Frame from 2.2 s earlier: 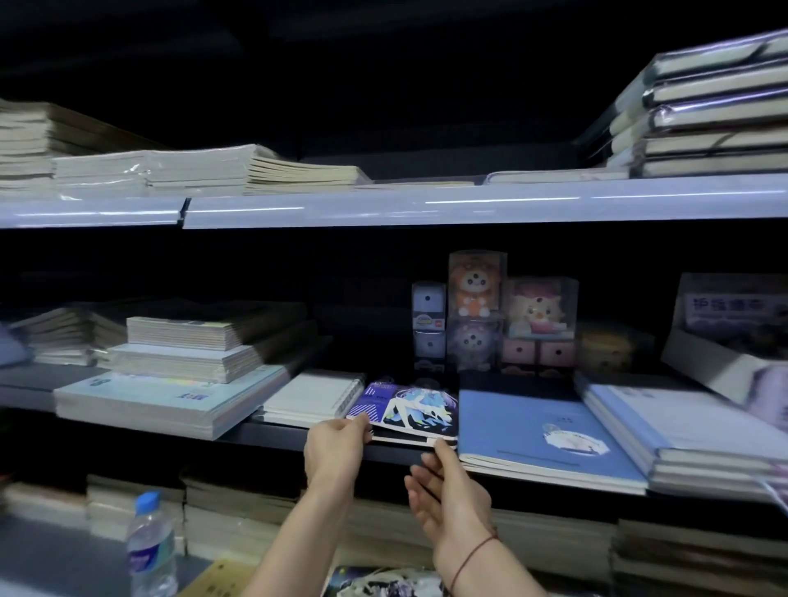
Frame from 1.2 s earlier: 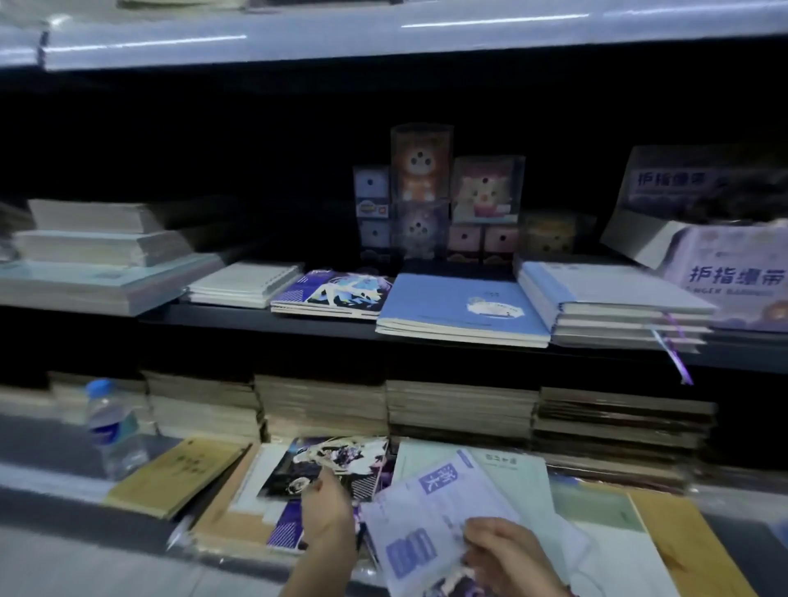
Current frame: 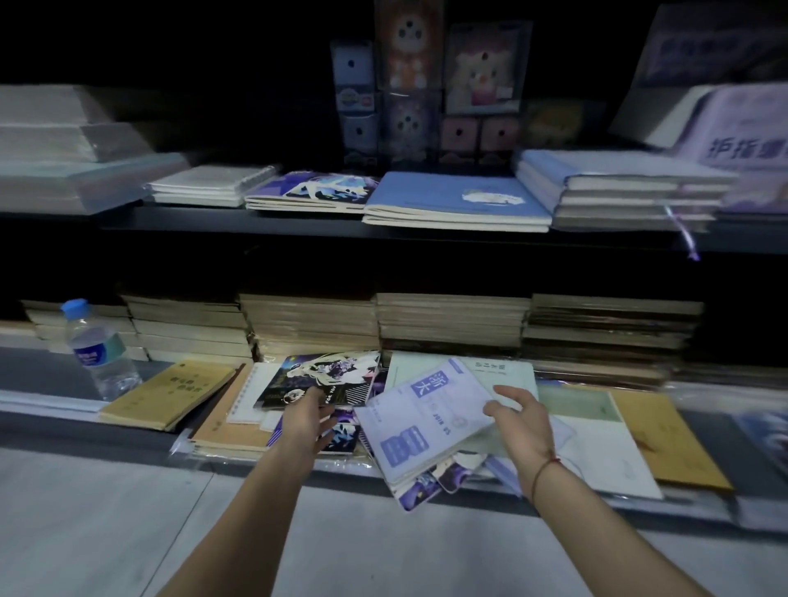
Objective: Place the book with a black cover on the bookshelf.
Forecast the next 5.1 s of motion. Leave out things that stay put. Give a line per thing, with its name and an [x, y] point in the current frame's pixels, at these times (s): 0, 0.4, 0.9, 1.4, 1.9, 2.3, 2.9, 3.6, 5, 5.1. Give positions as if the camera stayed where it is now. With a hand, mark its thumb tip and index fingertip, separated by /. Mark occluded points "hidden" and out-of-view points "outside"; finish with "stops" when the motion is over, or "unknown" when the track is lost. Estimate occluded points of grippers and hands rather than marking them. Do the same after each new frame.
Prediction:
black notebook with anime girl cover: [320, 380] [325, 381] [328, 377] [332, 370] [329, 373] [328, 367] [360, 347] [418, 356] [447, 185] [435, 164]
light purple JOIN US book: [426, 418] [432, 422] [438, 415] [452, 390] [457, 376] [454, 378] [442, 403] [448, 390] stops
left hand: [321, 395]/[330, 401] [334, 393]/[342, 399] [342, 388]/[329, 412] [350, 392]/[355, 399] [341, 393]/[333, 404] [341, 387]/[321, 400] [347, 365]/[350, 360] [375, 362]/[382, 357] [375, 257]/[390, 243] [371, 245]/[382, 227]
right hand: [486, 404]/[491, 386] [467, 377]/[474, 359] [418, 375]/[425, 356] [417, 378]/[423, 359] [432, 381]/[435, 365] [422, 384]/[423, 368] [431, 370]/[434, 355] [466, 375]/[462, 348] [510, 232]/[515, 205] [499, 236]/[505, 200]

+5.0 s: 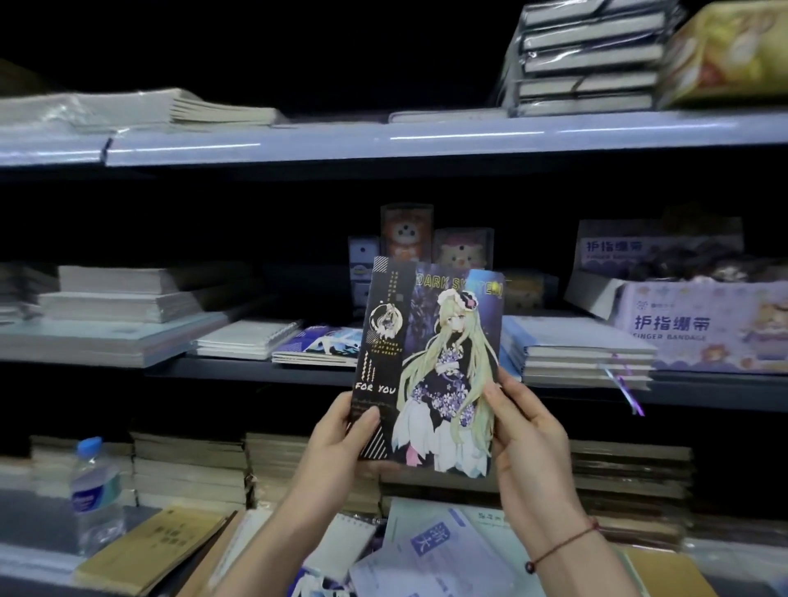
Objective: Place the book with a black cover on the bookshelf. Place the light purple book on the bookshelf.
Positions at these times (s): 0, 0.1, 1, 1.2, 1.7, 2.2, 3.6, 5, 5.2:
black notebook with anime girl cover: [428, 366] [420, 352] [387, 331] [373, 334] [316, 348] [320, 329] [323, 335] [330, 343] [330, 343]
left hand: [376, 411]/[388, 398] [372, 400]/[382, 385] [342, 396]/[329, 348] [323, 386]/[312, 344] [267, 391]/[264, 368] [267, 342]/[269, 333] [285, 352]/[285, 337] [367, 387]/[372, 377] [361, 393]/[370, 383]
right hand: [483, 391]/[485, 370] [475, 394]/[478, 366] [431, 407]/[437, 363] [414, 401]/[423, 358] [350, 392]/[352, 353] [350, 354]/[357, 334] [319, 376]/[365, 345] [459, 389]/[451, 362] [473, 388]/[463, 364]

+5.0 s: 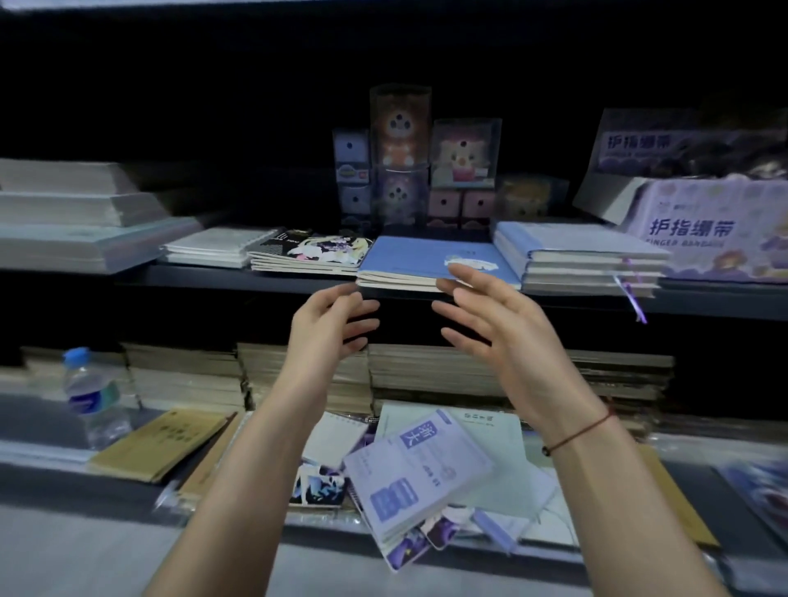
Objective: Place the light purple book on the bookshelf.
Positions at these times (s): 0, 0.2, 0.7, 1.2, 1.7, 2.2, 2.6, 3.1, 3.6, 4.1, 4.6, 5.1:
light purple JOIN US book: [419, 469] [419, 469] [419, 469] [419, 469] [415, 472] [413, 470] [415, 462] [430, 413] [425, 339] [394, 227] [397, 199] [431, 179]
left hand: [355, 295]/[360, 285] [348, 300]/[359, 291] [342, 305]/[354, 294] [345, 374]/[352, 377] [358, 465]/[359, 478] [368, 474]/[367, 483] [381, 446]/[382, 450] [388, 387]/[397, 383] [364, 307]/[377, 292] [308, 257]/[318, 242] [328, 264]/[357, 244] [346, 261]/[339, 226]
right hand: [454, 295]/[447, 267] [470, 294]/[460, 269] [468, 294]/[458, 274] [435, 370]/[423, 364] [468, 453]/[473, 440] [461, 471]/[467, 458] [469, 469]/[468, 455] [464, 451]/[467, 428] [447, 411]/[453, 391] [479, 288]/[475, 267] [403, 305]/[408, 263] [451, 296]/[454, 245]

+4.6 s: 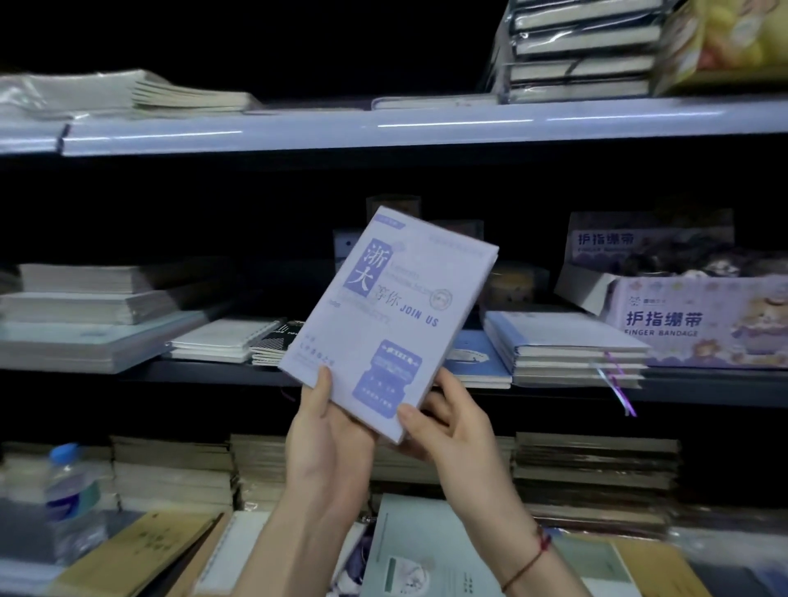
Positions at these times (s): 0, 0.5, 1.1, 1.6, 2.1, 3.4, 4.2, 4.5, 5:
light purple JOIN US book: [389, 320] [417, 305] [422, 298] [425, 304] [483, 325] [566, 323] stops
left hand: [327, 365]/[355, 343] [344, 363]/[338, 329] [349, 353]/[366, 336] [365, 350]/[376, 321] [436, 374]/[436, 344] [528, 343]/[529, 322] [528, 344]/[503, 319] [529, 346]/[504, 324] [538, 357]/[513, 316]
right hand: [398, 406]/[402, 365] [445, 394]/[444, 347] [469, 375]/[484, 335] [488, 360]/[491, 318] [562, 357]/[551, 325] [631, 362]/[647, 326] [622, 372]/[648, 331] [621, 375]/[646, 333] [608, 368]/[649, 313]

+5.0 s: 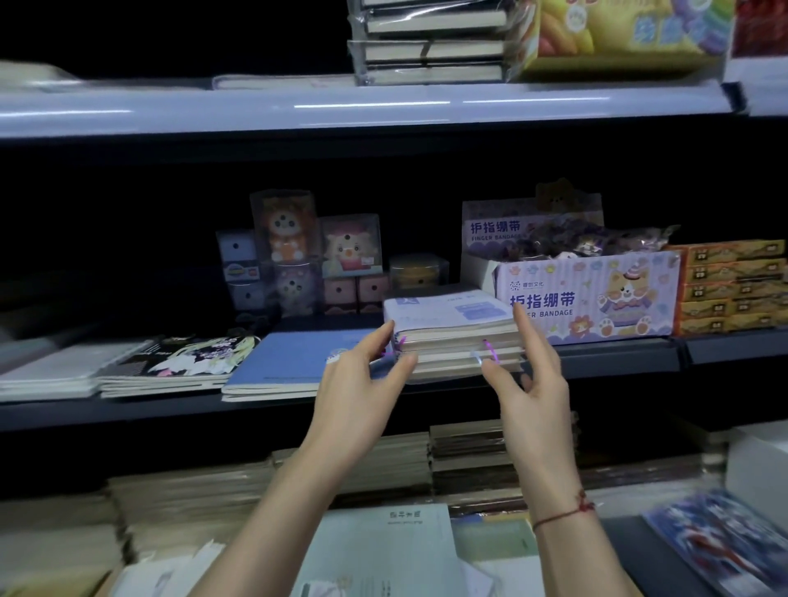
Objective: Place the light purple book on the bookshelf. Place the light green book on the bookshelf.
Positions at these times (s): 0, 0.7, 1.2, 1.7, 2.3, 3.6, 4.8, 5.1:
light green notebook: [379, 554] [379, 554] [379, 554] [379, 554] [373, 566] [374, 562] [377, 527] [382, 516]
left hand: [416, 352]/[394, 311] [249, 373]/[258, 345] [278, 431]/[287, 405] [278, 538]/[277, 519] [284, 588]/[283, 588] outside/[271, 583] [268, 554]/[283, 532] [259, 555]/[280, 525]
right hand: [483, 356]/[515, 297] [380, 349]/[377, 297] [312, 446]/[303, 421] [323, 575]/[317, 558] [419, 589]/[410, 563] [439, 595]/[440, 558] [443, 529]/[437, 534] [447, 539]/[448, 528]

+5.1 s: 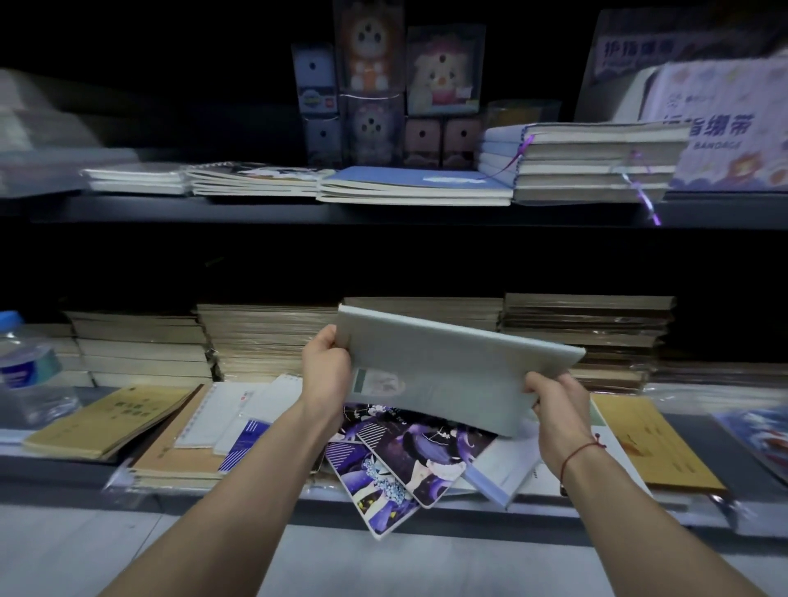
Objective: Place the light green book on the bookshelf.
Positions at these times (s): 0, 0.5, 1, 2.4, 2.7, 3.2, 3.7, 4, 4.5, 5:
light green notebook: [449, 367] [469, 351] [446, 270] [375, 113] [391, 103] [411, 123] [412, 121] [411, 128] [412, 117] [415, 116]
left hand: [342, 367]/[364, 343] [407, 348]/[396, 316] [346, 305]/[350, 298] [279, 179]/[279, 150] [283, 169]/[291, 141] [310, 136]/[327, 127] [322, 149]/[317, 139] [314, 154]/[322, 154] [313, 163]/[314, 157] [320, 172]/[311, 156]
right hand: [525, 384]/[527, 374] [546, 327]/[542, 326] [580, 203]/[592, 161] [463, 190]/[439, 215] [482, 161]/[452, 190] [493, 163]/[468, 177] [516, 154]/[513, 138] [515, 154]/[516, 133] [510, 165]/[517, 145] [500, 189]/[513, 174]

